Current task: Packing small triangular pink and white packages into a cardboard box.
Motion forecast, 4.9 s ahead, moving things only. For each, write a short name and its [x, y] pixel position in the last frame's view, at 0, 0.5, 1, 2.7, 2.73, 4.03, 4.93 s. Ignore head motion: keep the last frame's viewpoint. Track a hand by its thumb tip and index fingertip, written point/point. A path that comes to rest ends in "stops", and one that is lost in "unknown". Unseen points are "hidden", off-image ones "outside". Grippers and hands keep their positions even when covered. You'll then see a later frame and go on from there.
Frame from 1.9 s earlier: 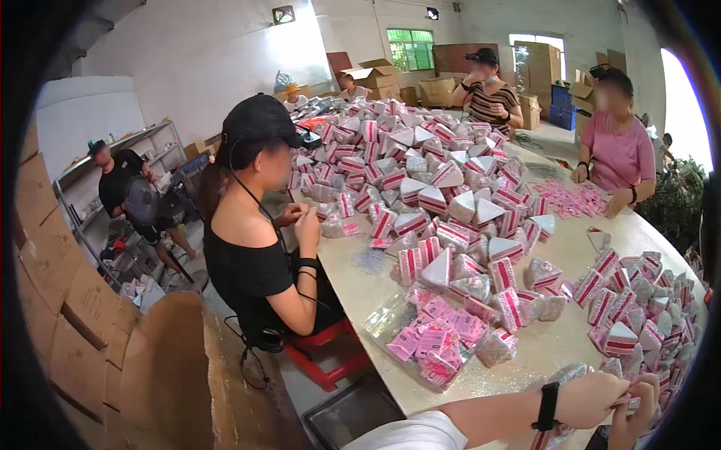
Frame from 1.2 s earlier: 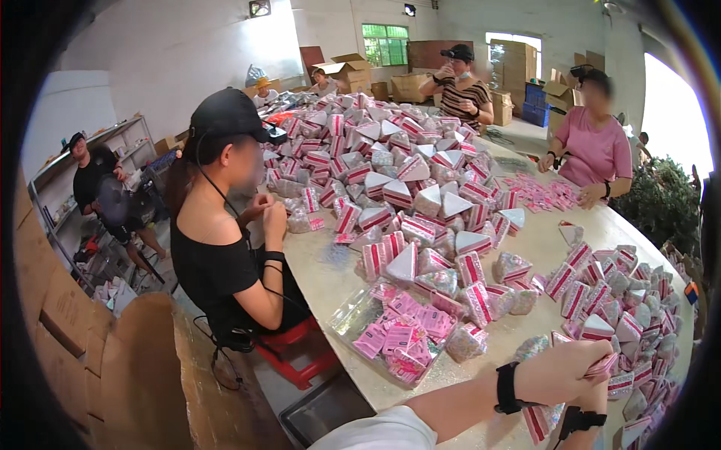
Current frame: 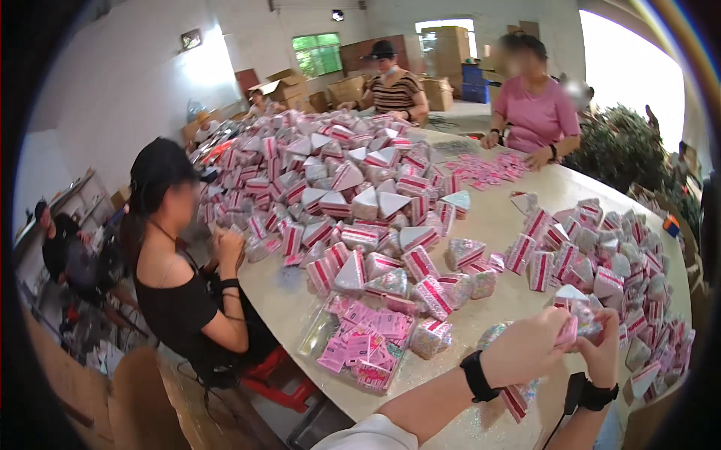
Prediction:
bunch of pink and white cake-slice packages with tags: [541, 354] [578, 351] [560, 347] [553, 385] [554, 385] [536, 381] [505, 325]
left hand: [560, 345]/[563, 322] [560, 321]/[561, 323] [557, 327]/[555, 309] [557, 380]/[558, 363] [556, 385]/[561, 365] [553, 375]/[567, 360] [510, 293]/[506, 291]
right hand: [578, 342]/[597, 320] [606, 382]/[626, 336] [592, 352]/[593, 321] [569, 358]/[579, 344] [568, 360]/[578, 345] [564, 361]/[575, 347] [544, 340]/[546, 336]

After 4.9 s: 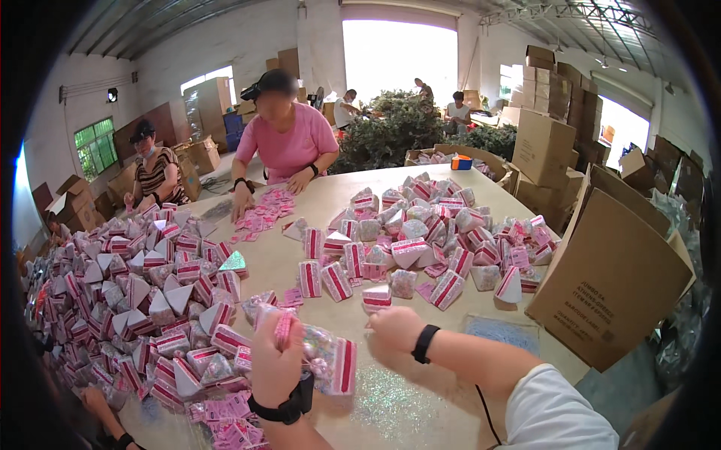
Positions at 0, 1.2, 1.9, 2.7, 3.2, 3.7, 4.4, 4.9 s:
bunch of pink and white cake-slice packages with tags: [315, 354] [341, 357] [368, 366] [367, 353] [380, 362] [369, 351] [394, 369] [389, 380]
left hand: [299, 328]/[295, 328] [341, 328]/[334, 322] [370, 351]/[373, 339] [364, 331]/[359, 326] [371, 327]/[373, 325] [359, 324]/[359, 323] [384, 332]/[386, 322] [405, 356]/[394, 339]
right hand: [376, 332]/[377, 327] [417, 289]/[416, 282] [394, 337]/[368, 319] [425, 372]/[420, 370] [394, 335]/[392, 329] [444, 380]/[435, 387] [395, 335]/[405, 330] [411, 349]/[407, 340]

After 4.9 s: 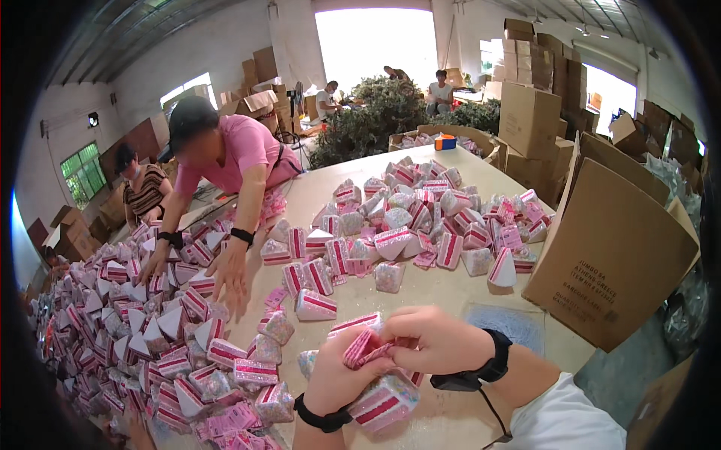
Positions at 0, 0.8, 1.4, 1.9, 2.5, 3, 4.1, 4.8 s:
bunch of pink and white cake-slice packages with tags: [374, 385] [373, 392] [377, 404] [381, 412] [406, 400] [375, 379] [379, 394] [389, 406]
thin pale blue string: hidden hidden hidden hidden hidden [483, 333] [515, 291] [445, 343]
left hand: [390, 358]/[377, 341] [391, 369]/[383, 340] [404, 395]/[397, 352] [395, 384]/[403, 365] [408, 372]/[418, 354] [359, 360]/[372, 345] [371, 371]/[383, 350] [394, 384]/[419, 366]
right hand: [394, 352]/[389, 343] [389, 358]/[382, 347] [392, 375]/[394, 360] [392, 364]/[382, 347] [413, 362]/[410, 347] [484, 330]/[485, 326] [523, 280]/[521, 280] [449, 339]/[449, 343]

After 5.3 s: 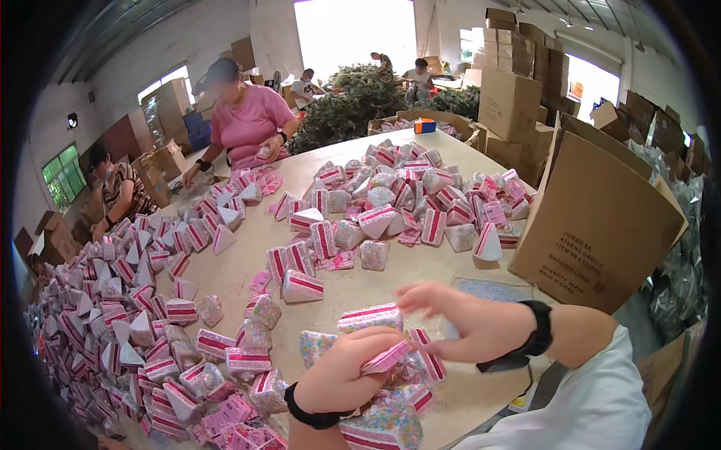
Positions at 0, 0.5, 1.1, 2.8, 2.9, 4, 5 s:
bunch of pink and white cake-slice packages with tags: [385, 385] [376, 383] [373, 376] [399, 360] [397, 359] [393, 374] [392, 363]
left hand: [388, 368]/[409, 344] [377, 361]/[398, 333] [373, 340]/[382, 319] [360, 310]/[363, 306] [351, 306]/[353, 302] [402, 334]/[404, 330] [378, 334]/[379, 329]
right hand: [428, 345]/[406, 309] [413, 336]/[399, 326] [378, 334]/[384, 331] [399, 321]/[382, 304] [396, 317]/[378, 300] [439, 310]/[434, 310] [399, 330]/[395, 324]

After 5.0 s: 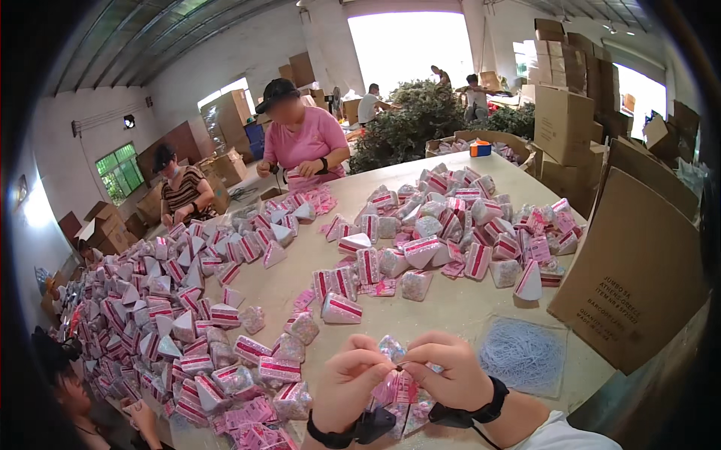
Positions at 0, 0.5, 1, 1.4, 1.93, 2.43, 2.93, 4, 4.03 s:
bunch of pink and white cake-slice packages with tags: [397, 396] [413, 394] [407, 395] [403, 395] [415, 393] [412, 394] [409, 390] [417, 386] [417, 387]
left hand: [389, 368]/[391, 364] [410, 380]/[412, 377] [394, 372]/[397, 366] [381, 368]/[385, 368] [395, 379]/[401, 378] [388, 381]/[397, 379] [386, 362]/[386, 362] [401, 368]/[394, 352] [400, 368]/[395, 352]
right hand: [409, 368]/[406, 361] [429, 345]/[417, 351] [416, 365]/[409, 366] [400, 388]/[396, 383] [414, 365]/[399, 358] [407, 370]/[397, 365] [415, 376]/[412, 368] [417, 370]/[414, 362] [416, 370]/[414, 362]

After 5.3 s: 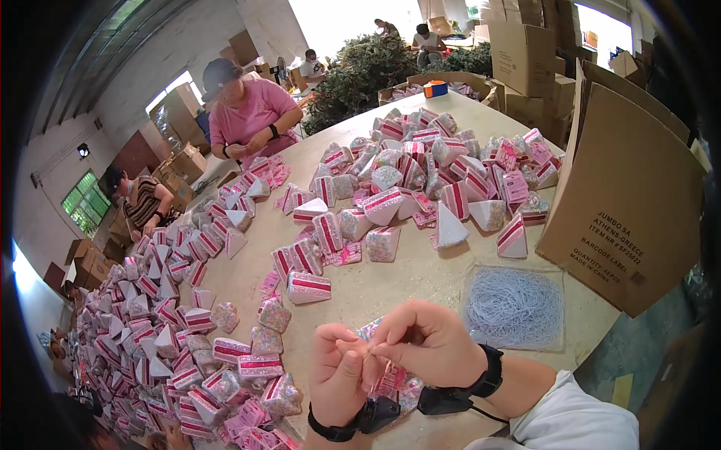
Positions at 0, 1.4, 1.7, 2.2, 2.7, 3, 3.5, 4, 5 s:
bunch of pink and white cake-slice packages with tags: [389, 377] [362, 310] [358, 309] [348, 394] [413, 332] [384, 327] [368, 351] [374, 346] [528, 92]
thin pale blue string: [370, 349] hidden hidden hidden hidden hidden hidden hidden [477, 35]
left hand: [352, 353]/[351, 333] [284, 278]/[284, 232] [309, 354]/[310, 326] [333, 435]/[323, 441] [337, 341]/[355, 334] [336, 319]/[350, 321] [338, 328]/[351, 336] [301, 324]/[304, 334] [445, 5]/[448, 23]
right hand: [383, 349]/[396, 340] [411, 265]/[427, 268] [387, 297]/[399, 297] [357, 365]/[361, 361] [379, 366]/[390, 364] [373, 344]/[380, 341] [355, 349]/[360, 346] [348, 353]/[345, 336] [402, 352]/[398, 341]

